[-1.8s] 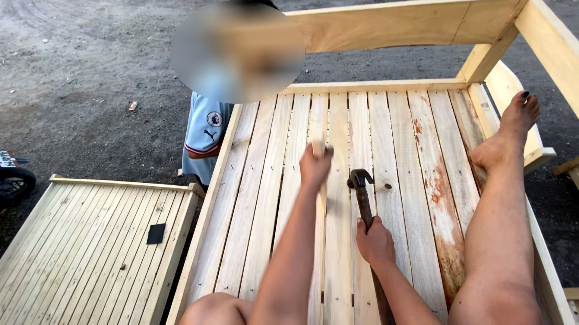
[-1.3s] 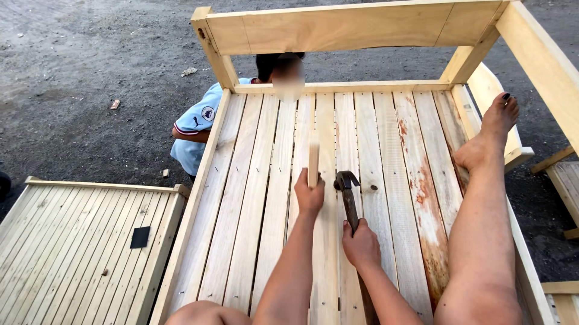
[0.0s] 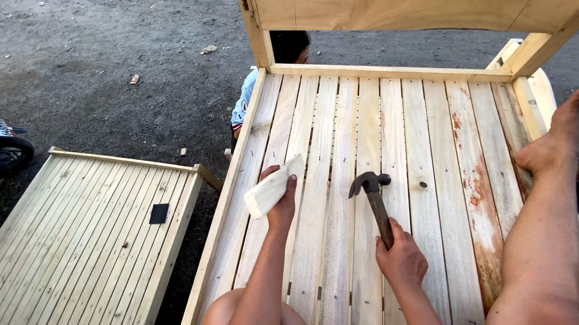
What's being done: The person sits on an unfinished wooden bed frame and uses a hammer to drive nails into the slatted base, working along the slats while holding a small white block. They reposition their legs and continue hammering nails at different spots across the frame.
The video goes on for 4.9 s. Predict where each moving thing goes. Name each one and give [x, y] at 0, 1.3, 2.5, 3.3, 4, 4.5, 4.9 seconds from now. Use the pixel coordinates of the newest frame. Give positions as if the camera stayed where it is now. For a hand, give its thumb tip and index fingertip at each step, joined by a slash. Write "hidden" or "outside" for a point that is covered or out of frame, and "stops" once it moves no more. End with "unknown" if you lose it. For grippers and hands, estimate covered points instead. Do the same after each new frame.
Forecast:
claw hammer with dark wooden handle: [385, 230] [365, 198] [367, 211] [363, 192] stops
tapered white wooden block: [273, 187] [285, 182] [290, 186] [282, 190] [289, 185] stops
left hand: [293, 177]/[280, 169] [304, 174]/[293, 163] [309, 185]/[299, 174] [298, 178]/[291, 168] [304, 176]/[296, 166] [307, 181]/[298, 170] [310, 181]/[301, 168]
right hand: [379, 240]/[392, 219] [330, 186]/[326, 180] [361, 208]/[363, 196] [334, 187]/[325, 182] [344, 192]/[330, 184] [332, 183]/[332, 182] [329, 184]/[332, 185]

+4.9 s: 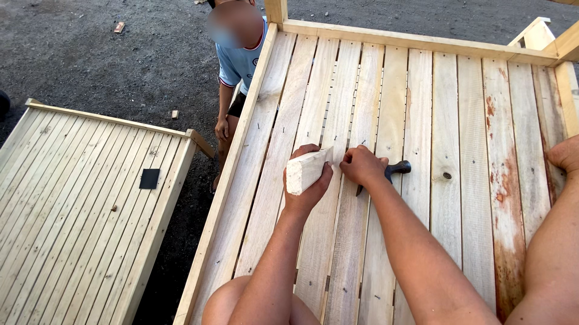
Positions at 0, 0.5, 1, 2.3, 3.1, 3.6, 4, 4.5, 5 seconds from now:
claw hammer with dark wooden handle: [390, 181] [390, 181] [402, 215] [427, 232] stops
tapered white wooden block: [308, 170] [306, 167] [314, 174] [346, 217] [342, 212] [316, 197] [297, 190] [328, 200] [339, 206]
left hand: [327, 165]/[318, 149] [327, 161]/[320, 147] [336, 171]/[327, 157] [364, 205]/[355, 191] [363, 202]/[351, 188] [339, 192]/[323, 178] [316, 182]/[295, 173] [349, 194]/[337, 179] [361, 197]/[350, 181]
right hand: [343, 167]/[346, 168] [347, 166]/[347, 167] [387, 210]/[403, 197] [398, 227]/[414, 214] stops

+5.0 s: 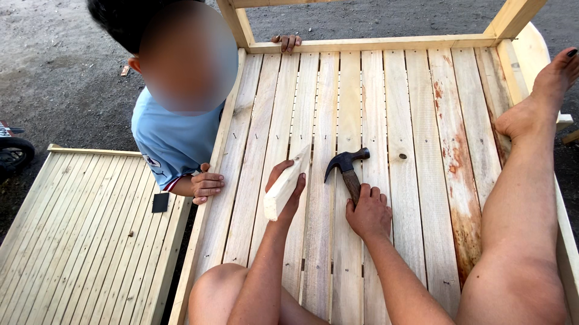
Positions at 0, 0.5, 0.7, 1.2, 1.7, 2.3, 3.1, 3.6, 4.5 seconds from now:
claw hammer with dark wooden handle: [357, 197] [357, 197] [356, 197] [357, 197] [368, 213] [339, 264] [367, 242] [383, 255] [369, 229]
tapered white wooden block: [286, 184] [291, 183] [294, 185] [296, 184] [293, 184] [312, 178] [310, 179] [315, 178] [300, 174]
left hand: [304, 175]/[292, 162] [312, 178]/[301, 166] [314, 178]/[303, 166] [312, 174]/[301, 161] [309, 185]/[299, 171] [312, 183]/[307, 168] [314, 181]/[309, 173] [315, 184]/[311, 169] [310, 181]/[305, 179]
right hand: [350, 202]/[364, 188] [350, 202]/[364, 189] [350, 201]/[364, 188] [349, 201]/[364, 188] [352, 203]/[364, 197] [341, 275]/[344, 262] [350, 257]/[357, 240] [377, 240]/[375, 237] [351, 230]/[360, 233]

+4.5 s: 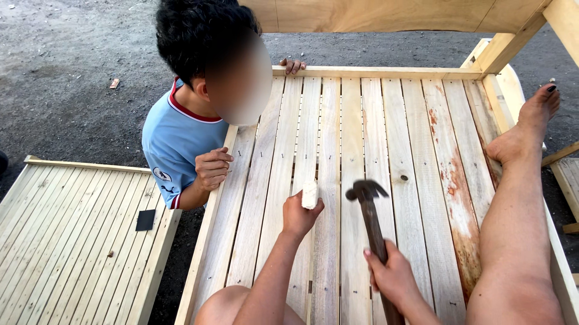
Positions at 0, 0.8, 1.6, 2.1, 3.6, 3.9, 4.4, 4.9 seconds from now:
claw hammer with dark wooden handle: [380, 248] [376, 171] [362, 172] [359, 191] [377, 214] [375, 239] [374, 243] [411, 217]
tapered white wooden block: [310, 194] [313, 185] [311, 181] [317, 180] [306, 185] [320, 210] [318, 234] [331, 232]
left hand: [321, 200]/[315, 198] [320, 196]/[313, 196] [321, 195]/[314, 194] [322, 195]/[316, 190] [323, 193]/[313, 198] [329, 209]/[323, 192] [337, 220]/[330, 205] [348, 220]/[339, 207]
right hand: [364, 250]/[371, 253] [367, 179]/[370, 183] [353, 166]/[360, 174] [346, 176]/[355, 187] [365, 194]/[371, 207] [365, 223]/[375, 228] [363, 236]/[375, 231] [397, 225]/[397, 229]

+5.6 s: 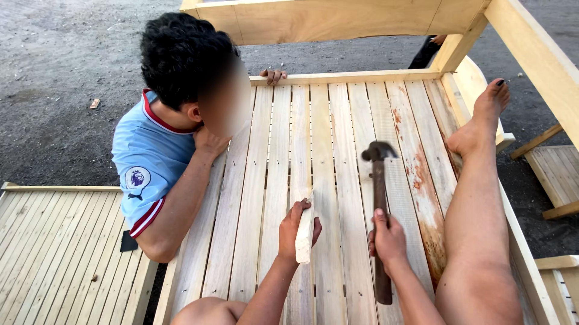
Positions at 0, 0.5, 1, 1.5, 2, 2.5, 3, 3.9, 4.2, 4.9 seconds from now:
claw hammer with dark wooden handle: [381, 215] [386, 212] [417, 194] [365, 227] [342, 211] [328, 206] [330, 207] [294, 251] [286, 264] [321, 244]
tapered white wooden block: [305, 229] [310, 231] [310, 228] [308, 225] [244, 208] [232, 204] [234, 204] [250, 205] stops
left hand: [316, 218]/[306, 204] [319, 218]/[310, 205] [320, 217]/[310, 205] [321, 216]/[309, 201] [263, 189]/[249, 175] [249, 195]/[237, 185] [251, 193]/[241, 181] [261, 200]/[255, 185] [253, 197]/[253, 182] [264, 201]/[253, 183]
right hand: [378, 208]/[373, 223] [379, 204]/[379, 221] [412, 194]/[408, 208] [354, 223]/[358, 233] [333, 215]/[336, 217] [317, 197]/[324, 204] [317, 198]/[322, 205] [290, 275]/[298, 259] [283, 286]/[295, 266] [316, 259]/[323, 262]

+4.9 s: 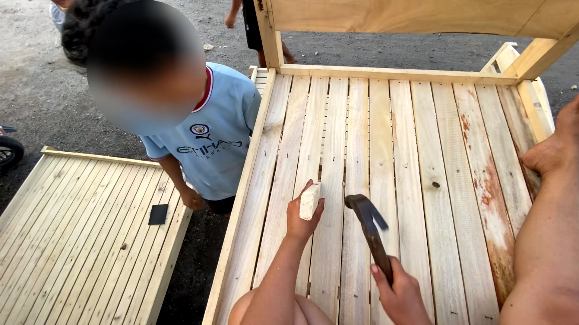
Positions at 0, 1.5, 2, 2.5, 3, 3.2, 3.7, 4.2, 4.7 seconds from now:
claw hammer with dark wooden handle: [380, 253] [378, 156] [364, 188] [358, 207] [358, 206] [360, 207] [347, 198] [343, 196] [345, 194]
tapered white wooden block: [310, 200] [310, 193] [311, 192] [316, 212] [278, 206] [274, 199] [279, 193] stops
left hand: [322, 201]/[312, 181] [323, 196]/[312, 178] [323, 195]/[312, 176] [324, 207]/[320, 187] [300, 187]/[291, 173] [292, 186]/[283, 173] [295, 187]/[288, 173] stops
right hand: [375, 268]/[380, 272] [366, 167]/[373, 170] [351, 173]/[362, 178] [347, 196]/[357, 200] [348, 193]/[356, 199] [349, 191]/[357, 199] [333, 188]/[341, 194] [324, 188]/[336, 196] [326, 177]/[335, 185]

